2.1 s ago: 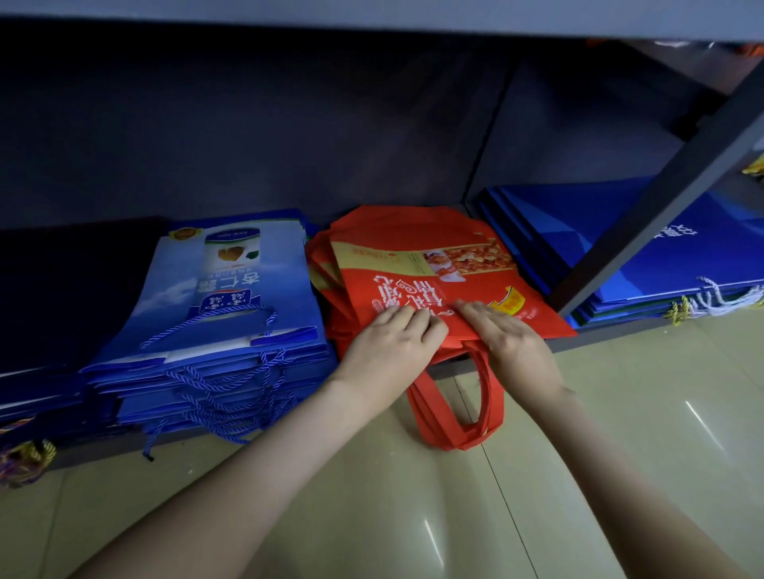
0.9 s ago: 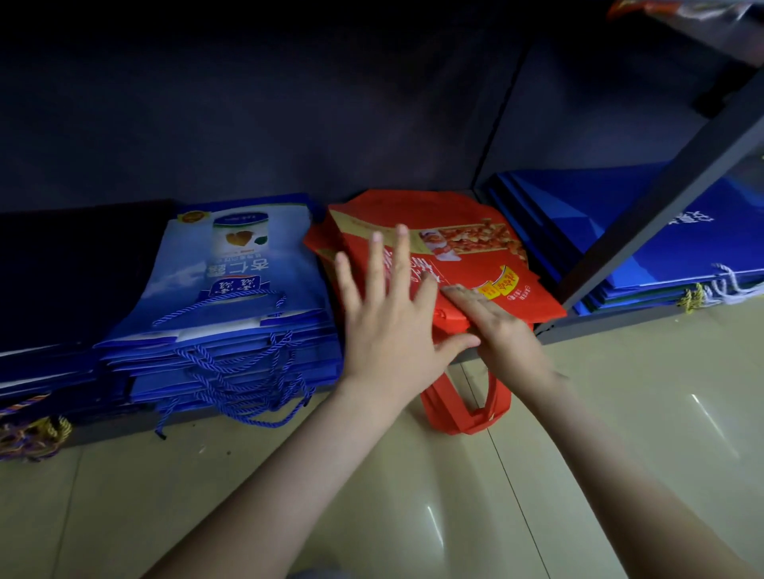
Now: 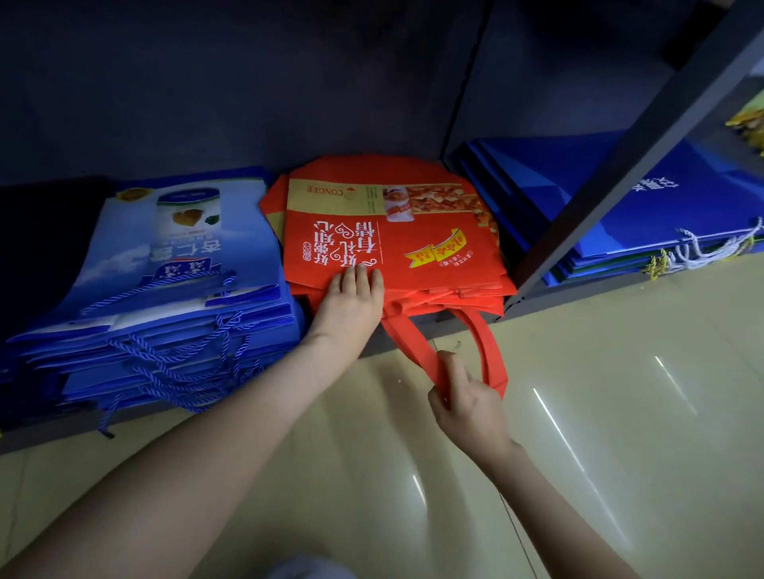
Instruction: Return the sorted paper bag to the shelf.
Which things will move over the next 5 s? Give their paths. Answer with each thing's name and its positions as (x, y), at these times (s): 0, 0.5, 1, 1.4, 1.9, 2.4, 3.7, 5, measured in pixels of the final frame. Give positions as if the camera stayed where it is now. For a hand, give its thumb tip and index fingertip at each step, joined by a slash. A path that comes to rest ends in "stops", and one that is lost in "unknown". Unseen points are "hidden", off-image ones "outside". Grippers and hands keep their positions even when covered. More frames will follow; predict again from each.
stack of red tote bags: (388, 236) (397, 202) (407, 208) (391, 209) (391, 230) (366, 247) (385, 257) (463, 395)
left hand: (363, 296)/(367, 271) (347, 230)/(366, 206) (345, 268)/(364, 256) (324, 282)/(334, 242) (358, 244)/(364, 217) (331, 276)/(339, 264) (353, 323)/(353, 288) (381, 390)/(361, 356)
right hand: (441, 387)/(438, 362) (412, 299)/(423, 281) (477, 248)/(469, 203) (449, 263)/(426, 199) (430, 252)/(422, 215) (410, 343)/(414, 252) (465, 298)/(510, 221) (495, 363)/(477, 303)

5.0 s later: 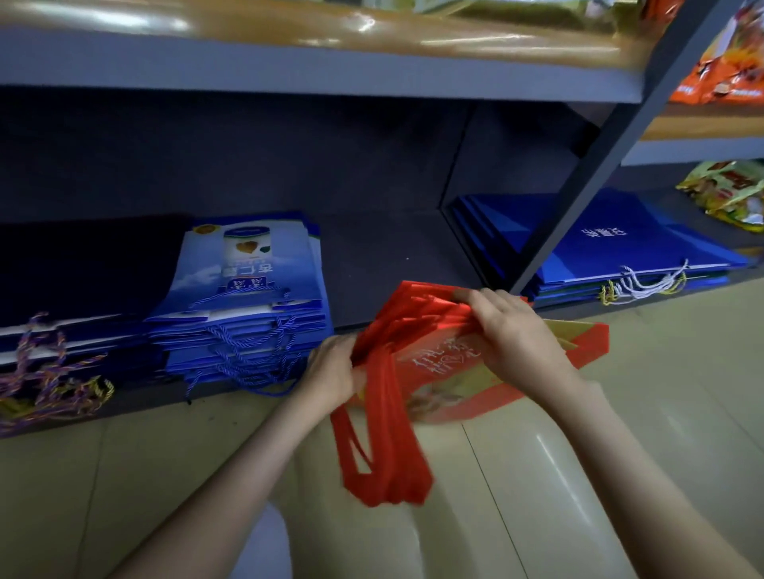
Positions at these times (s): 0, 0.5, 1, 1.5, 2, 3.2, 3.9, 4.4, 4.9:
stack of red tote bags: (448, 364) (424, 357) (407, 372) (427, 387) (460, 362) (440, 424) (435, 425) (435, 369) (409, 308)
left hand: (391, 362)/(376, 343) (256, 365)/(292, 336) (407, 330)/(391, 313) (414, 340)/(414, 313) (464, 336)/(473, 312) (470, 372)/(456, 324) (452, 391)/(447, 362) (431, 329)/(444, 310) (391, 395)/(403, 340)
right hand: (468, 339)/(455, 298) (439, 335)/(416, 304) (434, 361)/(419, 296) (454, 372)/(451, 336) (505, 360)/(565, 284) (462, 374)/(467, 359) (489, 390)/(515, 368) (510, 323)/(513, 306) (438, 244)/(441, 220)

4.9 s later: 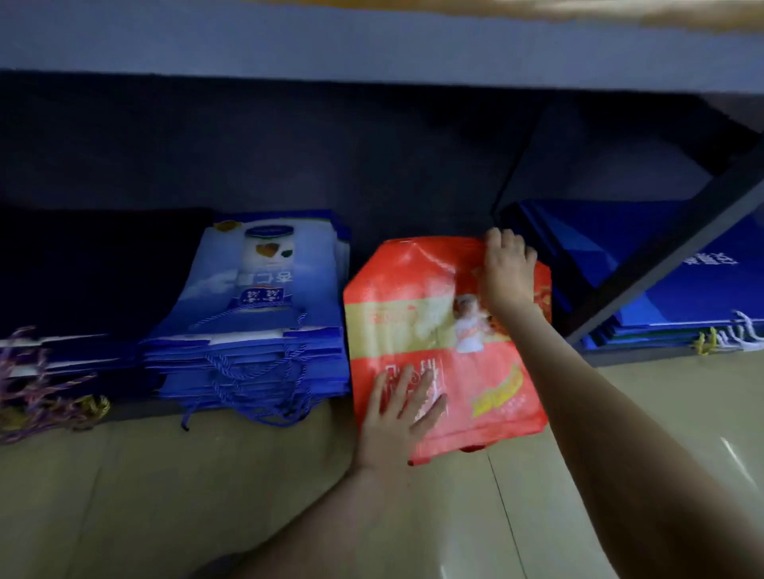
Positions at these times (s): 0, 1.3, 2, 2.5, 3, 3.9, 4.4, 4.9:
stack of red tote bags: (444, 340) (450, 318) (432, 280) (438, 275) (439, 276) (464, 240) (452, 252) (454, 244)
left hand: (413, 442)/(434, 380) (413, 401)/(424, 376) (403, 371)/(431, 314) (409, 344)/(430, 300) (401, 359)/(421, 306) (432, 287)/(443, 220) (426, 334)/(435, 269) (410, 289)/(428, 272)
right hand: (488, 265)/(494, 235) (462, 393)/(464, 361) (465, 348)/(474, 312) (482, 345)/(501, 307) (512, 357)/(508, 305) (475, 252)/(485, 216) (474, 288)/(474, 270) (496, 278)/(495, 242)

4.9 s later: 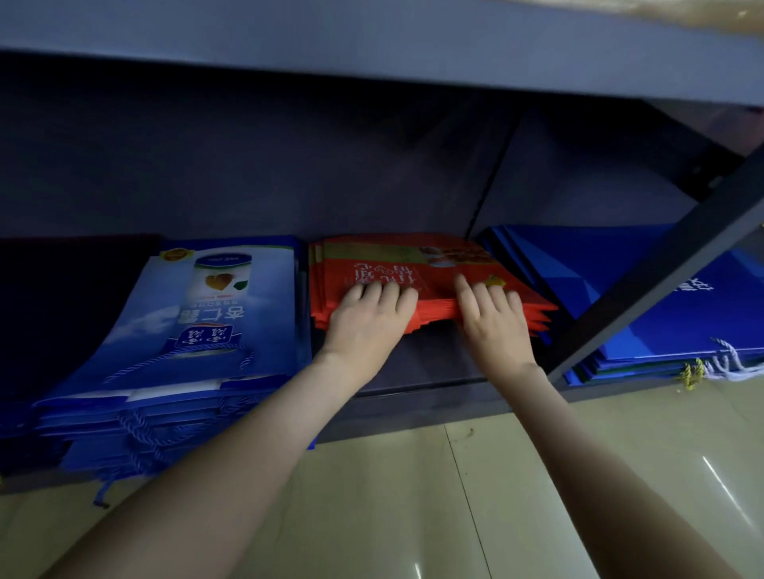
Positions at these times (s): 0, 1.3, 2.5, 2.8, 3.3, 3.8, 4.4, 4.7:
stack of red tote bags: (424, 275) (410, 293) (412, 305) (412, 306) (409, 302) (409, 307) (405, 313) (405, 313)
left hand: (376, 324)/(396, 306) (338, 363)/(331, 360) (382, 347)/(348, 305) (376, 358)/(362, 305) (392, 382)/(395, 334) (448, 400)/(465, 344) (643, 528)/(619, 430) unknown
right hand: (471, 311)/(467, 272) (403, 373)/(392, 330) (451, 322)/(510, 297) (468, 324)/(510, 293) (446, 394)/(443, 339) (467, 383)/(473, 356) (679, 522)/(648, 462) outside

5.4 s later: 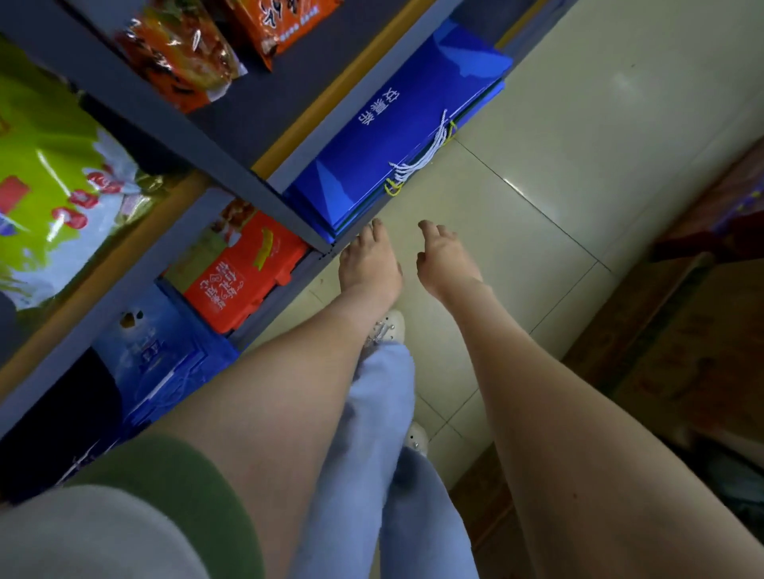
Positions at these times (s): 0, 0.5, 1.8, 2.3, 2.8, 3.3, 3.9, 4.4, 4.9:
stack of dark blue paper bags with white rope handles: (384, 122) (384, 122) (366, 117) (363, 111) (366, 117) (363, 113) stops
left hand: (386, 256)/(373, 216) (392, 197)/(384, 160) (420, 168)/(408, 118) (391, 164)/(387, 125) (394, 175)/(392, 147) (393, 166)/(389, 143) (387, 174)/(394, 125) (391, 168)/(409, 122) (394, 142)/(404, 107)
right hand: (429, 253)/(425, 219) (424, 193)/(443, 155) (416, 160)/(414, 113) (417, 144)/(406, 111) (431, 148)/(417, 121) (413, 119)/(408, 115) (427, 128)/(419, 130) (450, 137)/(459, 131) (418, 97)/(438, 97)

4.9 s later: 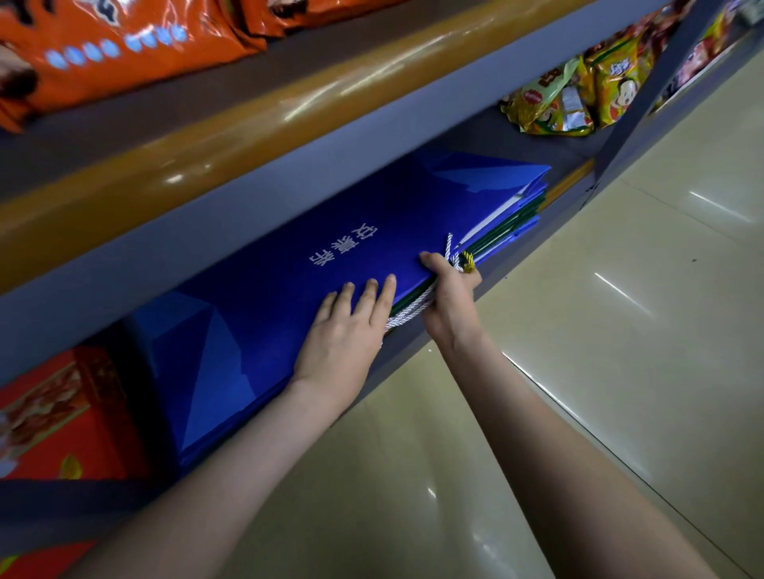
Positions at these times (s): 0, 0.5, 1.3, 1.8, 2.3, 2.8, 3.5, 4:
stack of dark blue paper bags with white rope handles: (332, 263) (335, 268) (334, 279) (327, 285) (329, 271) (331, 275) stops
left hand: (367, 321)/(391, 265) (433, 313)/(404, 265) (444, 313)/(422, 256) (393, 329)/(378, 291) (354, 334)/(336, 327) (354, 417)/(350, 342) (358, 384)/(386, 347) (392, 394)/(382, 351)
right hand: (417, 256)/(449, 260) (453, 246)/(525, 236) (486, 214)/(502, 186) (466, 265)/(493, 236) (471, 276)/(458, 270) (473, 396)/(429, 334) (443, 403)/(410, 347) (426, 348)/(423, 323)

